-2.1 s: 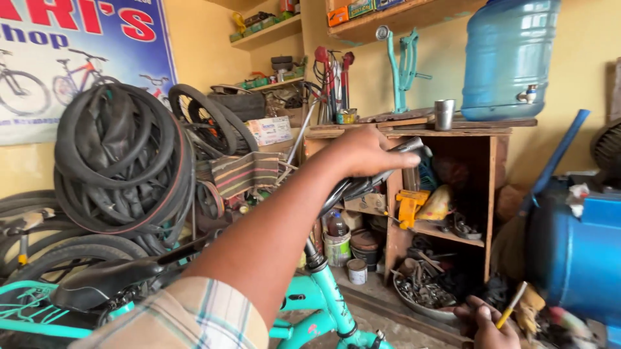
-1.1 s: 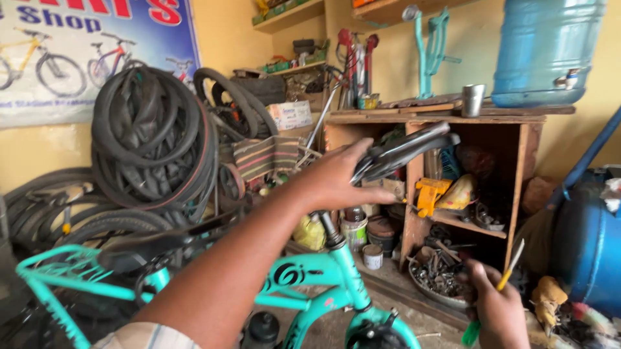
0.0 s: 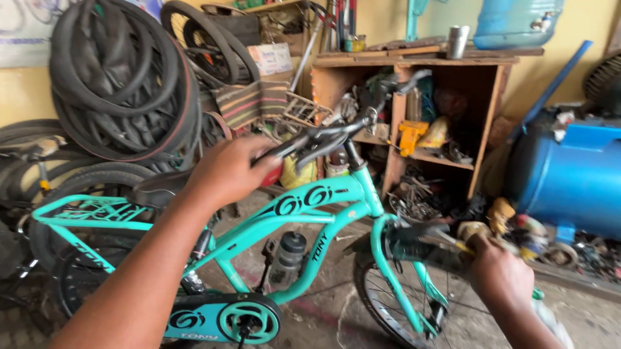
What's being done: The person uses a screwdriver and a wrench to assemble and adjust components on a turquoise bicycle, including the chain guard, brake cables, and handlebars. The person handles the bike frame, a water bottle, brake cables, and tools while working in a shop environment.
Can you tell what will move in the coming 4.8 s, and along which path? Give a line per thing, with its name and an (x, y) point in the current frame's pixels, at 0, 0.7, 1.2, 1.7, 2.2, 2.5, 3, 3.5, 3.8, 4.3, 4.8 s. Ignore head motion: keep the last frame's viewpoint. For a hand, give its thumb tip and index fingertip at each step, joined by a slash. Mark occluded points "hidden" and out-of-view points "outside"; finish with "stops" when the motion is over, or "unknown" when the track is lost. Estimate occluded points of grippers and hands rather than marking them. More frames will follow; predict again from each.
turquoise bicycle: (267, 233) (278, 263) (220, 265) stops
screwdriver with green handle and yellow shaft: (475, 254) (473, 243) (440, 229) (326, 264) outside outside outside (90, 336) (165, 289) hidden hidden
blue and white plastic brake cable packet: hidden hidden hidden outside outside outside outside outside (107, 303) (181, 274) (174, 262)
left hand: (276, 160)/(273, 147) (350, 151)/(330, 142) (333, 250)/(315, 245) (228, 295)/(212, 285) outside outside outside outside (84, 317)/(82, 317) (148, 272)/(160, 264) (129, 265)/(143, 256)
right hand: (460, 256)/(471, 243) (455, 229)/(449, 227) (423, 214)/(415, 215) (313, 255)/(309, 262) outside outside outside (61, 334)/(44, 332) (145, 282)/(134, 278) (264, 260)/(261, 248) (213, 276)/(209, 269)

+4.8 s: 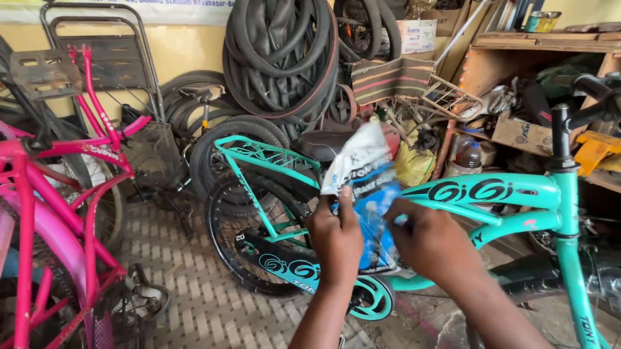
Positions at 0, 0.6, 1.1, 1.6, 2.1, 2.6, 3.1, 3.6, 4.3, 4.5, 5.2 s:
screwdriver with green handle and yellow shaft: hidden (427, 213) (423, 220) (464, 224) (431, 270) (427, 251) (470, 239) (442, 281) (611, 277) outside (548, 284)
blue and white plastic brake cable packet: (367, 202) (381, 213) (386, 230) (400, 243) (404, 241) (401, 242) (434, 231) (378, 250) (504, 250) outside outside
black brake cable: hidden hidden hidden hidden hidden hidden (418, 230) (359, 195) (304, 200) (351, 207) (443, 226)
left hand: (344, 191)/(343, 189) (351, 200)/(347, 197) (364, 206)/(363, 207) (358, 211)/(342, 214) (389, 217)/(386, 231) (384, 228)/(387, 227) (413, 243)/(411, 238) (338, 206)/(347, 211) (282, 200)/(285, 204) (326, 205)/(328, 210) (396, 205)/(416, 211)
right hand: (395, 226)/(392, 219) (390, 220)/(414, 189) (417, 216)/(419, 206) (433, 214)/(425, 212) (400, 234)/(400, 242) (403, 234)/(399, 225) (449, 224)/(438, 221) (413, 256)/(414, 260) (579, 269)/(568, 259) outside (520, 249)/(508, 257)

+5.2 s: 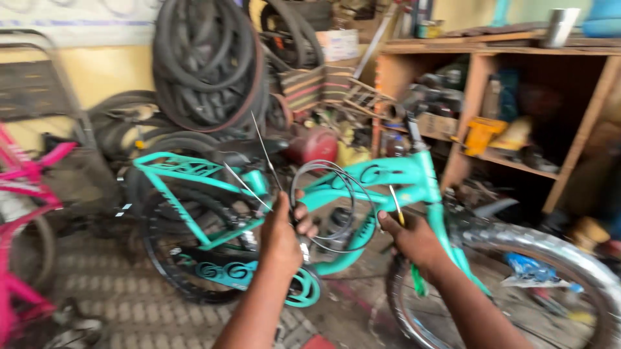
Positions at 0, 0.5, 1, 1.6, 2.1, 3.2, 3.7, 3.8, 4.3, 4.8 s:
screwdriver with green handle and yellow shaft: (406, 238) (351, 219) (340, 212) (382, 227) (366, 211) (375, 201) (372, 205) (375, 206) (414, 213) (412, 213)
black brake cable: (325, 206) (288, 195) (286, 179) (317, 202) (307, 204) (278, 213) (301, 193) (305, 201) (332, 242) (362, 239)
left hand: (281, 193)/(300, 197) (234, 203)/(241, 190) (200, 216)/(174, 214) (286, 203)/(271, 197) (281, 198)/(279, 196) (249, 201)/(255, 197) (214, 205)/(221, 202) (216, 215)/(217, 208) (232, 229)/(233, 218) (336, 239)/(337, 233)
right hand: (383, 214)/(381, 223) (339, 197)/(333, 202) (327, 195)/(321, 195) (361, 220)/(356, 225) (340, 209)/(347, 185) (355, 199)/(363, 194) (356, 188)/(355, 196) (360, 189)/(356, 198) (394, 196)/(395, 204) (386, 203)/(388, 209)

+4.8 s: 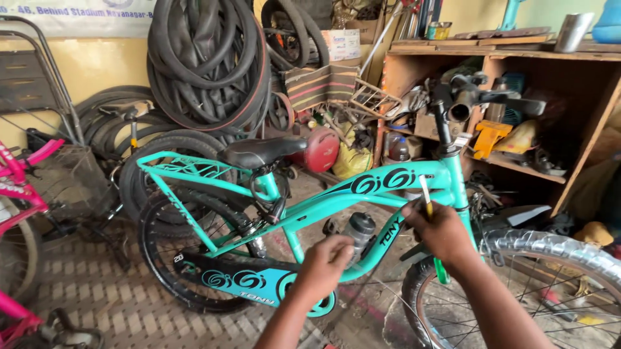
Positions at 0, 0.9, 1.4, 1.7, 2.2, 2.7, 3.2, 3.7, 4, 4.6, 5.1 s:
turquoise bicycle: (335, 206) (335, 206) (335, 206) (344, 210) (334, 197) (344, 199) (340, 199) (346, 199) (349, 202) (349, 203) (343, 204)
screwdriver with green handle and yellow shaft: (433, 225) (507, 189) outside outside (471, 198) (453, 190) (448, 187) (435, 188) (436, 187) (441, 166) (409, 163)
black brake cable: (378, 252) (423, 140) (590, 165) (581, 169) (445, 187) (429, 180) (421, 178) (411, 181) (416, 184) (432, 171) (412, 154)
left hand: (350, 251)/(350, 244) (428, 149)/(428, 155) (512, 115)/(513, 96) (391, 142)/(397, 119) (340, 121)/(339, 117) (400, 94)/(395, 103) (377, 128)/(377, 110) (378, 145)/(377, 124) (379, 133)/(381, 123) (377, 145)/(379, 128) (378, 150)/(372, 135)
right hand: (404, 213)/(405, 220) (488, 158)/(464, 160) outside (583, 148)/(579, 135) (446, 186)/(443, 164) (429, 190)/(422, 184) (422, 183)/(412, 163) (410, 187)/(406, 165) (412, 183)/(415, 157) (418, 160)/(420, 152) (394, 156)/(400, 152)

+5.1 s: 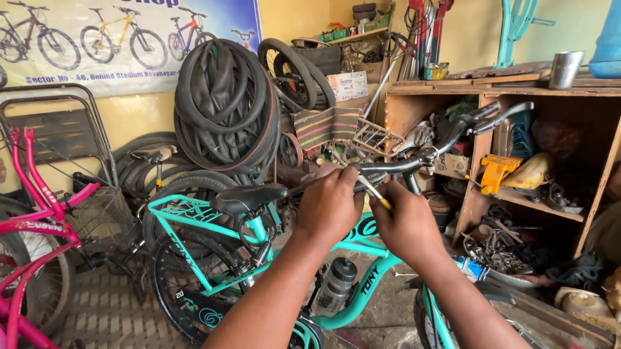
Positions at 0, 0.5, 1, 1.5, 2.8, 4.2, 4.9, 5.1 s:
screwdriver with green handle and yellow shaft: (390, 207) (397, 199) (419, 182) (419, 172) (404, 160) (540, 269) (528, 295) (522, 319)
black brake cable: (393, 199) (391, 203) (407, 185) (411, 177) (398, 174) (493, 235) (499, 254) (496, 275)
left hand: (359, 194)/(353, 179) (352, 179)/(359, 186) (360, 179)/(352, 185) (374, 188)/(371, 175) (364, 190)/(367, 169) (352, 196)/(355, 172) outside/(471, 338) outside/(495, 339)
right hand: (374, 200)/(382, 196) (375, 196)/(373, 199) (392, 185)/(399, 184) (394, 174)/(393, 173) (380, 178)/(375, 166) (502, 241)/(496, 251) (507, 281)/(509, 271) (505, 298)/(506, 290)

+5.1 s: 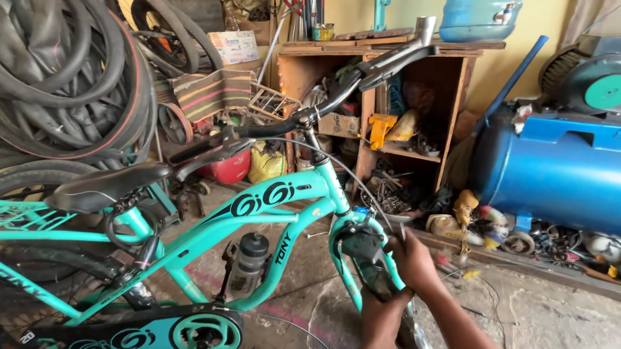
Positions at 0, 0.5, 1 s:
turquoise bicycle: (223, 231) (206, 243) (215, 242)
screwdriver with green handle and yellow shaft: (408, 250) (389, 243) (406, 252)
black brake cable: (386, 218) (366, 195) (383, 200)
left hand: (413, 287)/(390, 273) (370, 254)/(366, 255) (379, 294)/(369, 298)
right hand: (394, 236)/(394, 229) (376, 231)/(372, 228) (388, 233)/(386, 230)

